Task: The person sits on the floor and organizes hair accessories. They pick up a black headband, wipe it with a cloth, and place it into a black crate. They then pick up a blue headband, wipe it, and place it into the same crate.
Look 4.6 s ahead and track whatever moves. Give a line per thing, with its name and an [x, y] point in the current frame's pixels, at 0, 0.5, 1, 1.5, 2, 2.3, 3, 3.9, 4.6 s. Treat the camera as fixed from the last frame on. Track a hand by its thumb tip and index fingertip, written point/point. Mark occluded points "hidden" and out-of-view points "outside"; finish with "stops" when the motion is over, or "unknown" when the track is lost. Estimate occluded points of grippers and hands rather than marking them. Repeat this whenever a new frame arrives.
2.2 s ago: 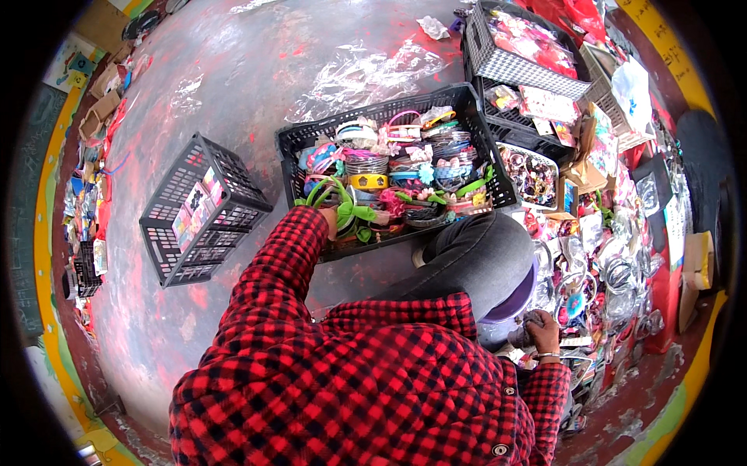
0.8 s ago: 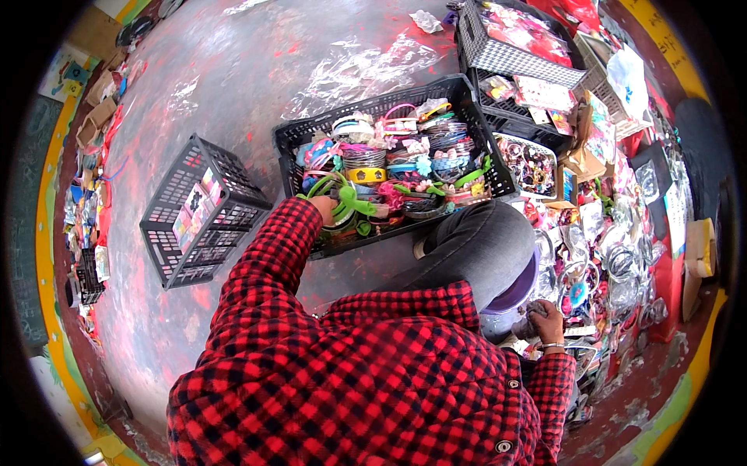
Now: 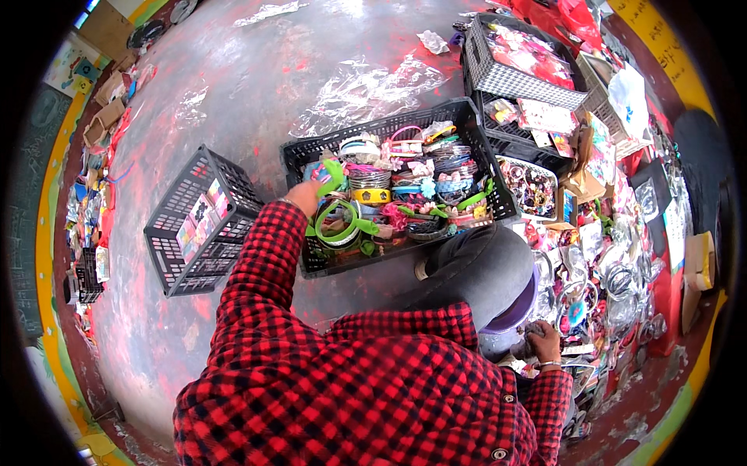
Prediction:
green sprout headband: [329, 178] [317, 139] [326, 135] [322, 149] [326, 162] [340, 175] [319, 174] [319, 170] hidden
bunch of green and white headbands: [338, 224] [338, 224] [338, 224] [338, 224] [338, 224] [338, 224] [338, 224] [338, 222] [312, 176]
left hand: [318, 192]/[322, 191] [302, 145]/[309, 140] [312, 139]/[320, 135] [308, 147]/[311, 139] [312, 174]/[309, 167] [325, 185]/[325, 174] [297, 172]/[295, 174] [357, 251]/[342, 237] [305, 196]/[311, 183]
right hand: [531, 336]/[535, 324] [524, 340]/[528, 331] [517, 338]/[522, 327] [518, 338]/[522, 328] [518, 339]/[522, 328] [517, 339]/[521, 328] [517, 340]/[521, 328] [517, 334]/[521, 324] [518, 331]/[521, 320]

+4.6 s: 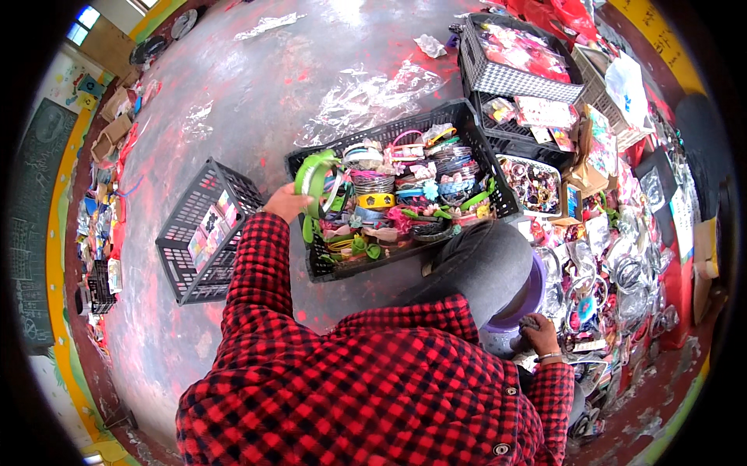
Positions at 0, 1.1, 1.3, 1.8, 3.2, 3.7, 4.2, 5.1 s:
bunch of green and white headbands: [316, 183] [317, 177] [319, 176] [321, 174] [323, 174] [322, 174] [331, 177] [331, 177]
grey wiping cloth: [526, 327] [523, 338] [523, 338] [520, 339] [521, 338] [524, 336] [579, 353] [629, 405]
left hand: [310, 202]/[316, 190] [302, 170]/[296, 176] [319, 178]/[296, 175] [308, 174]/[297, 176] [330, 197]/[321, 162] [337, 200]/[325, 166] [378, 218]/[377, 207] [597, 287]/[591, 291]
right hand: [526, 329]/[528, 318] [521, 339]/[525, 329] [522, 340]/[525, 330] [520, 341]/[524, 330] [519, 339]/[522, 329] [524, 339]/[526, 328] [595, 353]/[599, 336] [652, 411]/[650, 408]

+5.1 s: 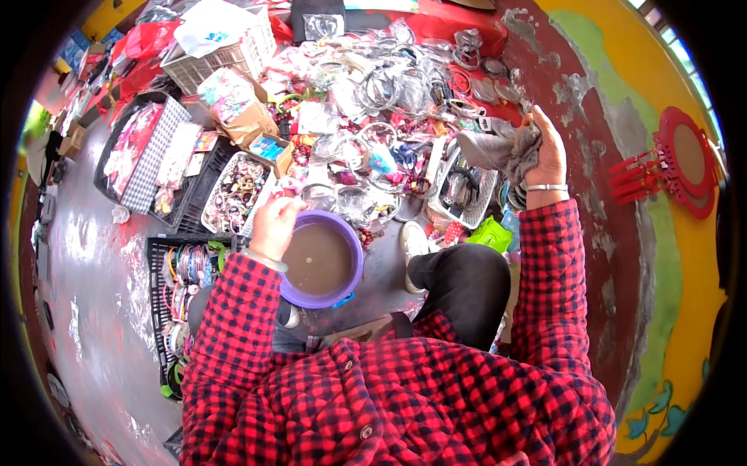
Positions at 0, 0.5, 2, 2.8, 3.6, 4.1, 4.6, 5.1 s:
grey wiping cloth: [504, 151] [449, 189] [397, 165] [382, 166] [331, 190] [334, 195] [343, 186] [345, 186]
fluffy blue headband: [381, 157] [381, 157] [353, 118] [268, 181] [305, 210] [307, 204] [309, 191] [308, 191]
left hand: [295, 196]/[303, 201] [313, 197]/[319, 207] [280, 163]/[313, 168] [267, 184]/[261, 155] [314, 218]/[315, 200] [317, 228]/[322, 222] [329, 222]/[328, 213] [331, 232]/[327, 225]
right hand: [535, 112]/[527, 116] [452, 193]/[448, 186] [380, 147]/[369, 141] [399, 132]/[380, 134] [336, 186]/[332, 161] [339, 177]/[333, 151] [351, 165]/[340, 147] [353, 159]/[340, 139]

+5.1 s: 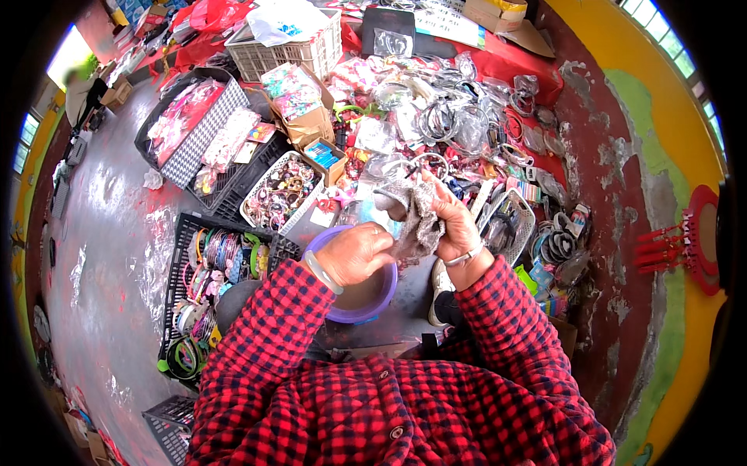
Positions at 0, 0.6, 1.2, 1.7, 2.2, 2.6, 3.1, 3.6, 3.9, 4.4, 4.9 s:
grey wiping cloth: [414, 218] [396, 231] [425, 220] [408, 220] [439, 202] [443, 195] [401, 243] [393, 236] [391, 245] [402, 229] [445, 193]
fluffy blue headband: [376, 214] [367, 202] [380, 208] [368, 207] [371, 219] [347, 210] [352, 246] [351, 237] [348, 247] [355, 231] [351, 230]
left hand: [388, 258]/[385, 251] [375, 239]/[378, 237] [386, 264]/[389, 262] [381, 253]/[379, 254] [335, 193]/[339, 200] [296, 176]/[306, 178] [316, 182]/[325, 193] [308, 177]/[344, 178] [325, 193]/[348, 184] [332, 204]/[347, 196] [360, 224]/[364, 217]
right hand: [431, 196]/[415, 170] [402, 219]/[397, 185] [443, 189]/[423, 174] [418, 201]/[407, 182] [465, 177]/[457, 171] [464, 177]/[457, 158] [412, 245]/[385, 223] [408, 247]/[387, 226] [401, 259]/[383, 242] [414, 233]/[396, 219] [455, 180]/[457, 163]

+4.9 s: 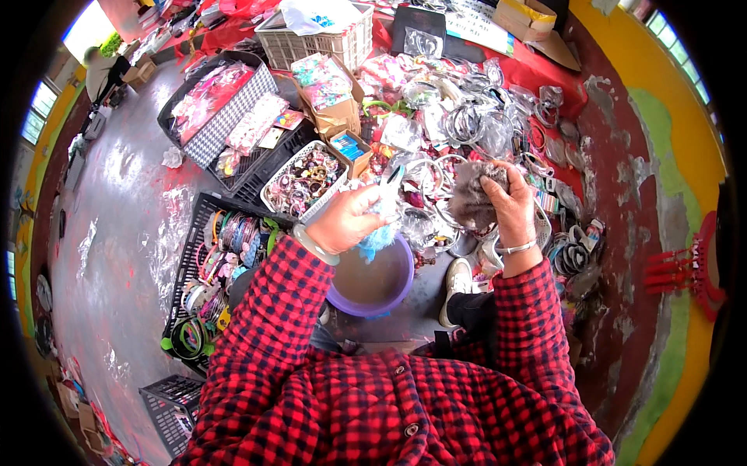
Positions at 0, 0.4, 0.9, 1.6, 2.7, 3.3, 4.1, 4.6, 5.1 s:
grey wiping cloth: [474, 195] [417, 213] [422, 215] [423, 213] [426, 214] [438, 207] [437, 210] [444, 216] [440, 210]
fluffy blue headband: [381, 221] [394, 230] [396, 236] [398, 239] [398, 239] [401, 241] [400, 240] [402, 239] [400, 233]
left hand: [390, 216]/[394, 209] [407, 238]/[410, 232] [406, 244]/[410, 238] [408, 241]/[414, 236] [409, 240]/[415, 235] [408, 239]/[414, 235] [406, 237]/[411, 235] [407, 239]/[412, 239] [406, 224]/[411, 222]
right hand: [484, 183]/[487, 167] [423, 216]/[417, 195] [428, 214]/[424, 197] [425, 210]/[423, 194] [420, 216]/[425, 200] [425, 204]/[431, 191] [433, 196]/[436, 188] [446, 188]/[444, 185] [431, 200]/[435, 192]

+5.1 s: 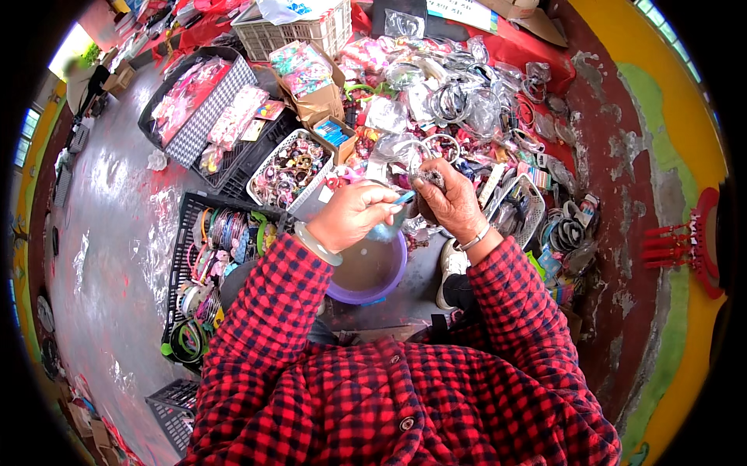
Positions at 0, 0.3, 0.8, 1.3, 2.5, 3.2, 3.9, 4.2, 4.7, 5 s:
grey wiping cloth: [428, 191] [404, 199] [437, 192] [413, 200] [475, 183] [434, 173] [426, 187] [418, 189] [484, 189] [475, 205]
fluffy blue headband: [388, 218] [384, 226] [394, 219] [394, 216] [390, 194] [375, 168] [374, 170] [372, 169] [389, 189] [406, 233]
left hand: [394, 207]/[399, 205] [398, 212]/[399, 217] [390, 214]/[396, 214] [399, 220]/[397, 225] [365, 195]/[368, 197] [383, 201]/[390, 200] [386, 206]/[393, 207] [385, 205]/[391, 206] [345, 170]/[353, 173] [344, 178]/[348, 192]
right hand: [418, 181]/[422, 173] [400, 197]/[409, 188] [427, 175]/[433, 178] [407, 194]/[421, 193] [505, 141]/[488, 135] [427, 169]/[437, 146] [420, 179]/[421, 161] [416, 186]/[416, 169] [486, 143]/[480, 143] [475, 177]/[454, 165]

